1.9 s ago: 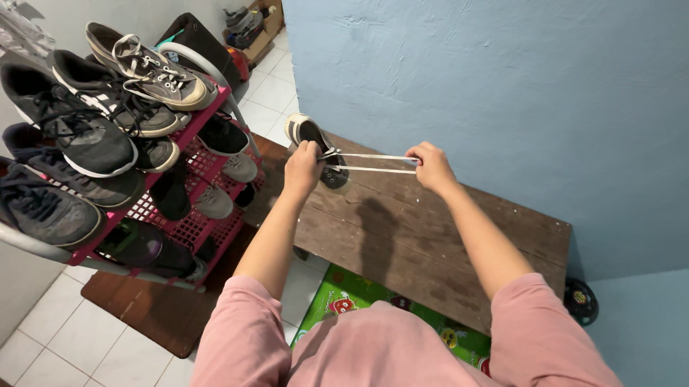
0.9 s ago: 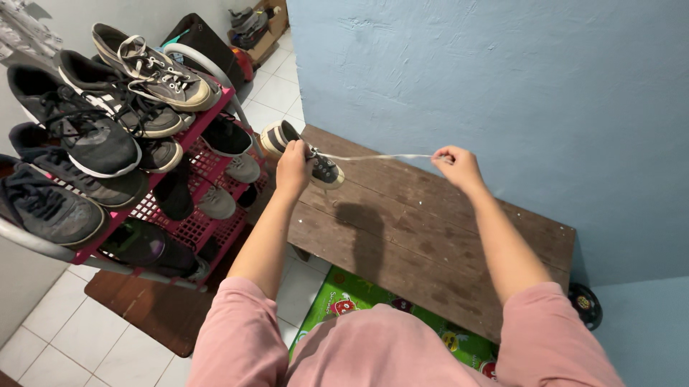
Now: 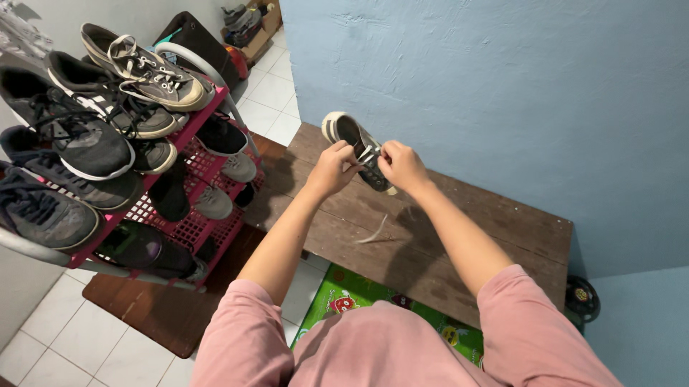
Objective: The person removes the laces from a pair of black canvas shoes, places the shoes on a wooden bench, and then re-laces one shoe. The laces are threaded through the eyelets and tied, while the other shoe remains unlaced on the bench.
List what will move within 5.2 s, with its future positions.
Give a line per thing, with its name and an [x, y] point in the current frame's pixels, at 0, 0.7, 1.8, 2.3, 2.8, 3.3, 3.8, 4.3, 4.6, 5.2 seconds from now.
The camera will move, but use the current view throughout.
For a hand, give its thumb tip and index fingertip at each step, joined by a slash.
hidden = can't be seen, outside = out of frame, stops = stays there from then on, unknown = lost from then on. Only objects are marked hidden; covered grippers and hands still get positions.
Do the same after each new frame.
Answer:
black canvas sneaker with cream toe cap: [358, 153] [364, 174] [361, 160] [362, 162] [335, 151] [317, 150] [324, 147] [361, 158] [356, 160] [357, 166]
left hand: [362, 169]/[351, 162] [357, 160]/[354, 155] [348, 153]/[341, 155] [347, 150]/[340, 151] [317, 140]/[311, 142] [305, 140]/[300, 141] [314, 140]/[310, 140] [351, 148]/[344, 150] [344, 150]/[337, 152] [348, 158]/[342, 159]
right hand: [380, 156]/[384, 154] [378, 162]/[378, 158] [384, 157]/[388, 150] [378, 156]/[376, 159] [411, 149]/[412, 161] [452, 152]/[455, 160] [446, 167]/[446, 169] [366, 163]/[371, 156] [366, 165]/[369, 161] [368, 168]/[373, 156]

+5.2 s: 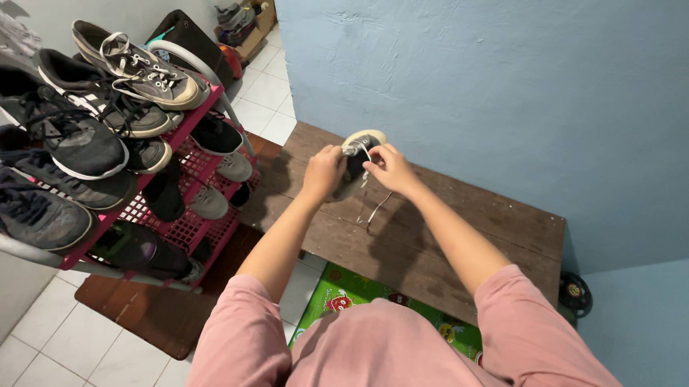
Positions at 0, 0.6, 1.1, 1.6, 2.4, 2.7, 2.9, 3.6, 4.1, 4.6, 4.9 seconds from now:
black canvas sneaker with cream toe cap: [354, 164] [348, 176] [331, 159] [349, 171] [334, 166] [350, 176] [355, 183] [347, 175] [345, 174] [352, 185] [354, 184]
white shoelace: [367, 170] [366, 178] [365, 174] [370, 191] [373, 177] [379, 188] [381, 199] [380, 198] [376, 213] [375, 208] [381, 206]
left hand: [345, 156]/[340, 157] [340, 163]/[334, 164] [320, 147]/[314, 150] [343, 156]/[338, 157] [327, 153]/[320, 155] [338, 163]/[331, 163] [348, 166]/[342, 167] [335, 156]/[332, 156] [335, 159]/[331, 160] [347, 165]/[341, 166] [361, 178]/[355, 172]
right hand: [365, 166]/[370, 155] [371, 167]/[371, 166] [386, 181]/[387, 179] [364, 161]/[364, 149] [386, 162]/[387, 159] [385, 159]/[381, 153] [366, 163]/[361, 155] [368, 176]/[374, 170] [357, 190]/[352, 176] [361, 179]/[361, 170] [366, 171]/[366, 160]

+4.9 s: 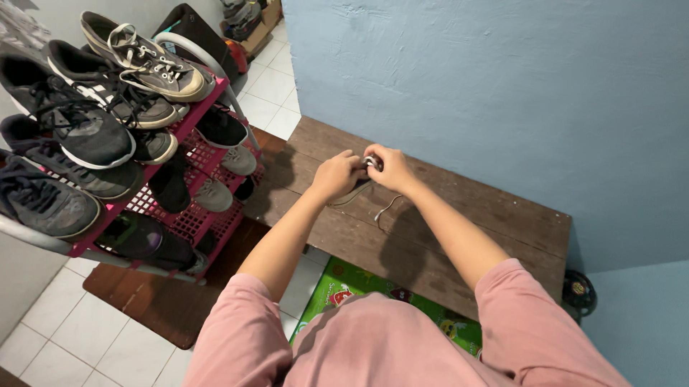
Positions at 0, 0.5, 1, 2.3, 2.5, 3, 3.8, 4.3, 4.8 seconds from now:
black canvas sneaker with cream toe cap: [358, 180] [349, 177] [337, 167] [320, 156] [310, 145] [370, 168] [455, 214] [500, 235] [517, 257]
white shoelace: [385, 201] [387, 162] [398, 160] [389, 193] [386, 204] [402, 211] stops
left hand: [365, 173]/[360, 168] [347, 164]/[343, 161] [333, 157]/[330, 157] [313, 151]/[311, 148] [304, 140]/[300, 140] [355, 158]/[356, 155] [462, 188]/[463, 185] [537, 214]/[540, 217] [549, 248]/[560, 229]
right hand: [371, 166]/[370, 156] [395, 158]/[397, 151] [424, 160]/[424, 151] [413, 184]/[416, 187] [421, 190]/[423, 192] [413, 160]/[416, 146] [484, 227]/[485, 221] [544, 252]/[554, 251] [578, 266]/[579, 268]

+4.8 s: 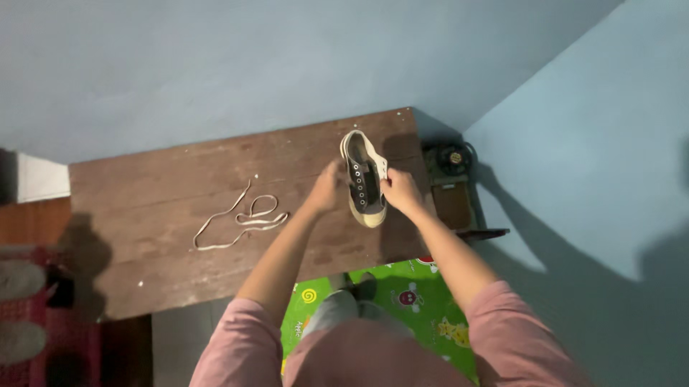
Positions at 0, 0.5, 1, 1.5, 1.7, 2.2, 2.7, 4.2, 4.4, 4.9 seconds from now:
black canvas sneaker with cream toe cap: [364, 178] [390, 160] [407, 138] [397, 136] stops
white shoelace: [242, 218] [242, 218] [242, 218] [242, 218] [242, 218] [242, 218] [231, 220] [231, 196] [230, 219] [188, 201]
left hand: [347, 184]/[345, 160] [378, 172]/[378, 150] [399, 154]/[398, 131] [378, 155]/[378, 138] [349, 167]/[347, 157] [251, 233]/[244, 224] [216, 249]/[212, 239] [188, 161]/[189, 153] [192, 170]/[197, 164] [70, 242]/[72, 220]
right hand: [384, 179]/[387, 178] [403, 148]/[406, 150] [421, 128]/[424, 128] [409, 128]/[413, 126] [378, 141]/[381, 138] [279, 216]/[275, 209] [256, 219]/[257, 216] [239, 182]/[244, 182] [230, 221]/[222, 204] [271, 179]/[269, 176]

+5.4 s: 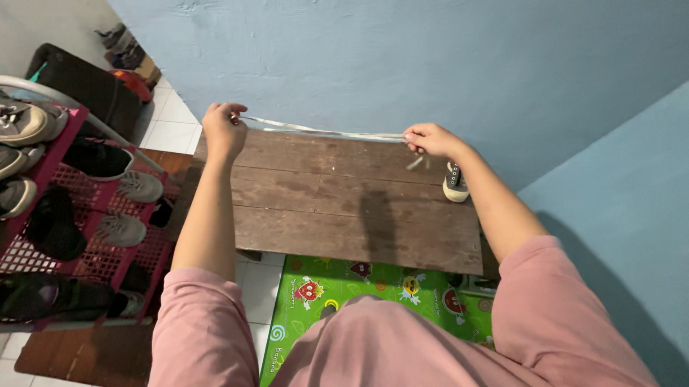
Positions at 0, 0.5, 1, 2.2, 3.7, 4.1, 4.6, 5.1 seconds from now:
white shoelace: [328, 132] [345, 137] [352, 145] [350, 150] [355, 165] [360, 163] [369, 138] [369, 153]
left hand: [235, 122]/[244, 109] [255, 123]/[262, 114] [267, 128]/[270, 114] [256, 131]/[261, 138] [352, 146]/[348, 134] [362, 152]/[351, 133] [356, 157]/[353, 153] [372, 146]/[371, 148]
right hand: [408, 136]/[403, 142] [430, 143]/[427, 151] [435, 150]/[433, 157] [445, 152]/[442, 158] [370, 145]/[367, 139] [364, 147]/[359, 142] [395, 124]/[391, 122] [389, 156]/[383, 119]

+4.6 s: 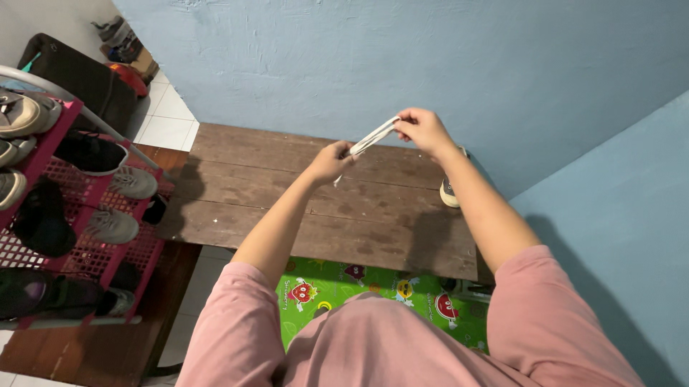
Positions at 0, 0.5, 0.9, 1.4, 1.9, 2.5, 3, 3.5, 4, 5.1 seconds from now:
white shoelace: [371, 139] [371, 154] [384, 147] [372, 166] [400, 191] [442, 205] [445, 204] [443, 197] [437, 210] hidden
left hand: [357, 157]/[355, 154] [375, 147]/[373, 148] [382, 144]/[384, 148] [359, 160]/[361, 155] [386, 188]/[389, 186] [427, 211]/[424, 208] [432, 207]/[432, 203] [423, 200]/[421, 194] [350, 178]/[345, 175] outside
right hand: [398, 124]/[394, 123] [392, 156]/[386, 119] [371, 163]/[374, 138] [372, 175]/[362, 166] [416, 199]/[410, 196] [454, 208]/[453, 205] [456, 205]/[456, 203] [453, 202]/[455, 194] [411, 169]/[410, 165] [88, 110]/[91, 102]

